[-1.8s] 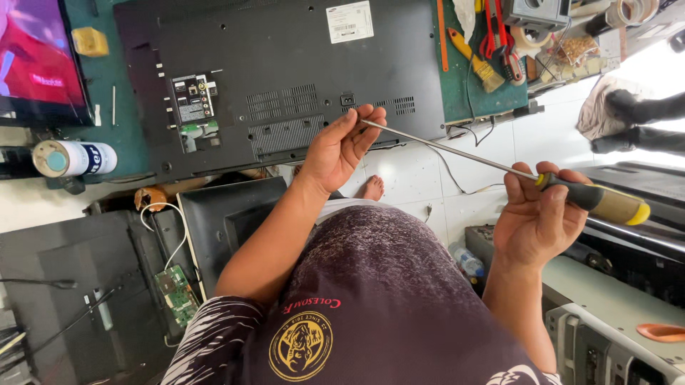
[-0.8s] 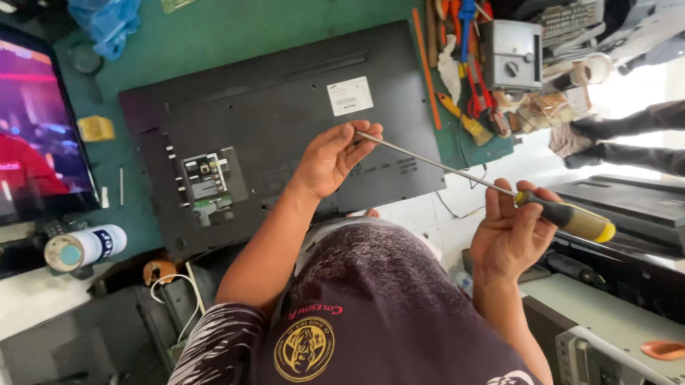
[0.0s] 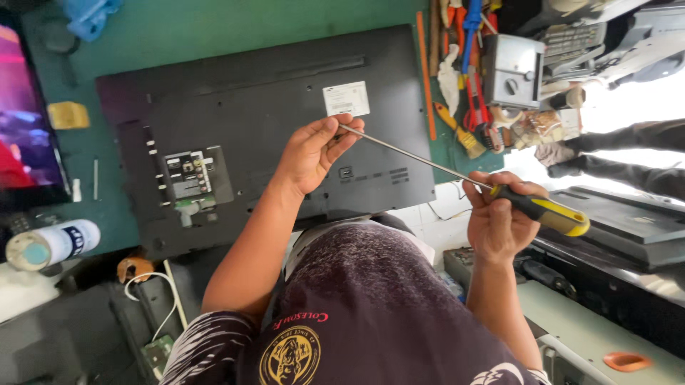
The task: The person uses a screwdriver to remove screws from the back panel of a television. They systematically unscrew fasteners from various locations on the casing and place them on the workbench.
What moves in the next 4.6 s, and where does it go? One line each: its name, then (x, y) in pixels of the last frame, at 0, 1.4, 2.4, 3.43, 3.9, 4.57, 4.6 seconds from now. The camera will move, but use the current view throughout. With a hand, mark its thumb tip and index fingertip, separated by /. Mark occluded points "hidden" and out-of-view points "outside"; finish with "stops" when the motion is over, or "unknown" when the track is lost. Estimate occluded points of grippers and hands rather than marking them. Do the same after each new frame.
long screwdriver with yellow and black handle: (488, 188) outside outside outside outside outside outside
left hand: (334, 121)/(349, 116) (396, 59)/(385, 34) (397, 59)/(386, 34) (395, 57)/(382, 33) (419, 1)/outside outside (413, 1)/outside
right hand: (504, 200)/(522, 187) outside outside outside outside outside outside

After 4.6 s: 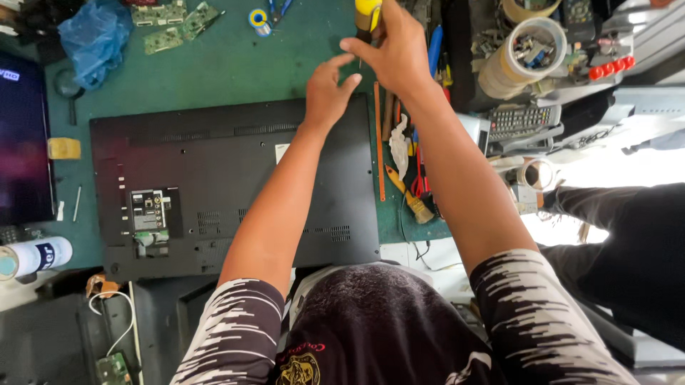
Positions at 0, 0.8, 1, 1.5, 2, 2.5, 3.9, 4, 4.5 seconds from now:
long screwdriver with yellow and black handle: (364, 31) (355, 26) (360, 26) (361, 30) (359, 33) (356, 28) (351, 24) (350, 22) (354, 17)
left hand: (354, 74)/(350, 57) (305, 138)/(312, 133) (303, 138)/(311, 135) (302, 140)/(310, 140) (305, 153)/(308, 147) (304, 150)/(307, 146) (300, 148)/(304, 144) (300, 148)/(304, 143) (306, 145)/(309, 144)
right hand: (346, 40)/(369, 26) (348, 38)/(350, 22) (340, 39)/(361, 24) (350, 36)/(365, 18) (346, 38)/(360, 29) (341, 38)/(358, 25) (342, 33)/(351, 9) (340, 33)/(355, 20) (341, 37)/(368, 25)

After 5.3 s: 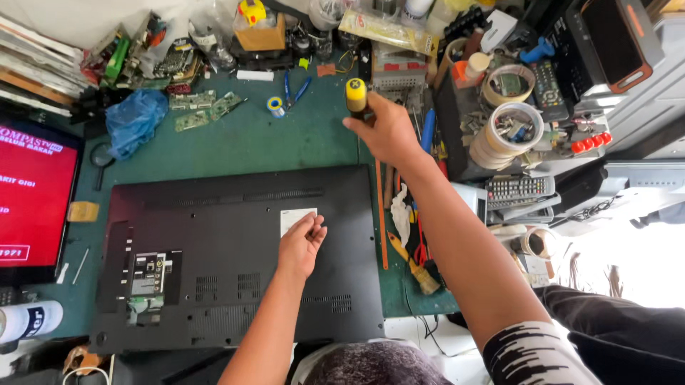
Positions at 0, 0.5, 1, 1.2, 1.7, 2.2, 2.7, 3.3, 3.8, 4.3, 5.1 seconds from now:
long screwdriver with yellow and black handle: (358, 110) (355, 117) (358, 117) (357, 115) (434, 198) (406, 205) (256, 213) (78, 150) (61, 149) (61, 146) (53, 145)
left hand: (311, 220)/(314, 216) (310, 221)/(312, 217) (310, 223)/(310, 219) (311, 225)/(313, 220) (294, 227)/(299, 227) (272, 233)/(282, 237) (179, 240)/(196, 238) (162, 201)/(150, 194) (166, 202)/(153, 194) (158, 207)/(144, 204) (60, 189)/(46, 177)
right hand: (344, 124)/(360, 116) (337, 126)/(363, 119) (337, 124)/(363, 114) (336, 125)/(363, 117) (450, 182)/(448, 186) (419, 195)/(415, 197) (240, 217)/(244, 218) (68, 158)/(77, 156) (56, 163)/(65, 157) (51, 163)/(64, 157) (42, 167)/(60, 157)

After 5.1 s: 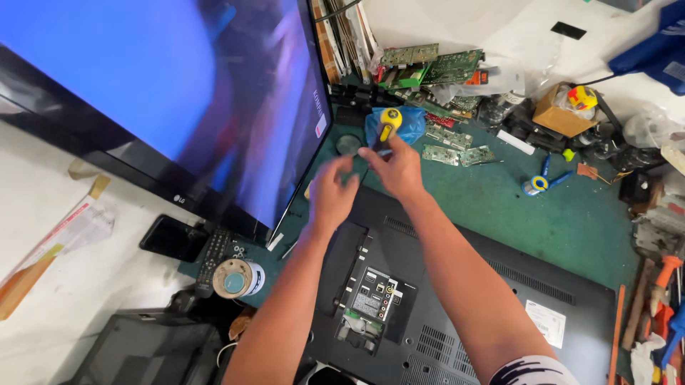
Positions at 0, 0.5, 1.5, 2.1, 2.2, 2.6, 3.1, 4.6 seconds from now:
long screwdriver with yellow and black handle: (384, 138) (372, 132) (379, 128) (380, 125) (382, 125) (380, 128) (376, 125) (539, 321)
left hand: (357, 177)/(351, 160) (384, 145)/(371, 105) (387, 148)/(380, 129) (379, 147)/(371, 127) (363, 150)/(358, 130) (327, 258)/(328, 249) (318, 313)/(315, 301) (364, 301)/(360, 296)
right hand: (362, 152)/(378, 149) (392, 138)/(384, 102) (362, 123)/(389, 108) (365, 119)/(384, 109) (364, 117)/(385, 106) (364, 122)/(373, 94) (370, 122)/(367, 91) (626, 335)/(635, 311)

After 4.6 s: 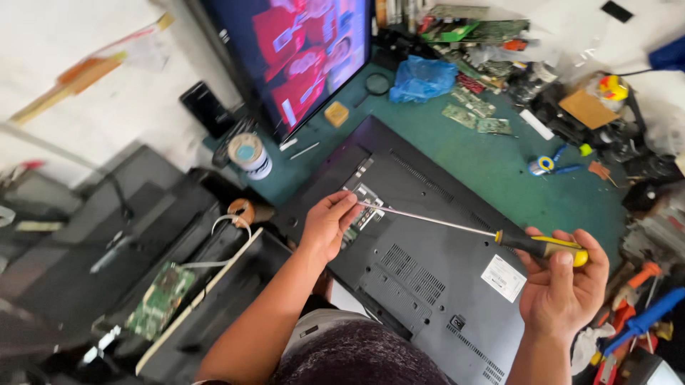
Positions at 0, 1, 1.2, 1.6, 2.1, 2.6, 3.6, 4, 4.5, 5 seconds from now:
long screwdriver with yellow and black handle: (495, 235) (319, 175) (302, 175) (286, 178) (282, 171) (284, 176) (264, 163) (261, 166) (266, 165) (265, 170)
left hand: (351, 199)/(349, 197) (272, 210)/(281, 212) (292, 208)/(292, 206) (293, 208)/(296, 204) (292, 209)/(294, 204) (288, 209)/(289, 204) (279, 190)/(279, 193) (274, 186)/(277, 185) (278, 199)/(277, 178) (279, 193)/(281, 191)
right hand: (564, 252)/(579, 236) (303, 186)/(307, 184) (285, 188)/(295, 187) (270, 191)/(284, 186) (269, 186)/(280, 187) (264, 189)/(276, 181) (256, 180)/(277, 168) (243, 180)/(258, 169) (249, 180)/(271, 167) (253, 183)/(266, 170)

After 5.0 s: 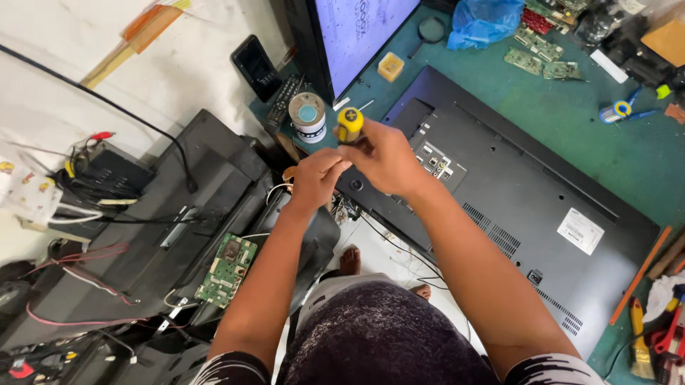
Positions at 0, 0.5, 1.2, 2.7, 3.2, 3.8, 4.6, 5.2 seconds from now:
long screwdriver with yellow and black handle: (347, 135) (347, 139) (350, 136) (608, 322) (587, 309) (639, 347) outside (670, 120)
left hand: (346, 160)/(347, 158) (335, 174)/(333, 168) (334, 177)/(335, 173) (375, 86)/(375, 82) (440, 197)/(446, 197) (490, 215)/(492, 217) (509, 256)/(520, 214) (509, 255)/(519, 213)
right hand: (336, 150)/(346, 135) (334, 153)/(355, 137) (334, 152)/(350, 141) (634, 340)/(640, 329) (612, 328)/(616, 316) (616, 340)/(636, 333) (674, 162)/(679, 162) (639, 136)/(660, 141)

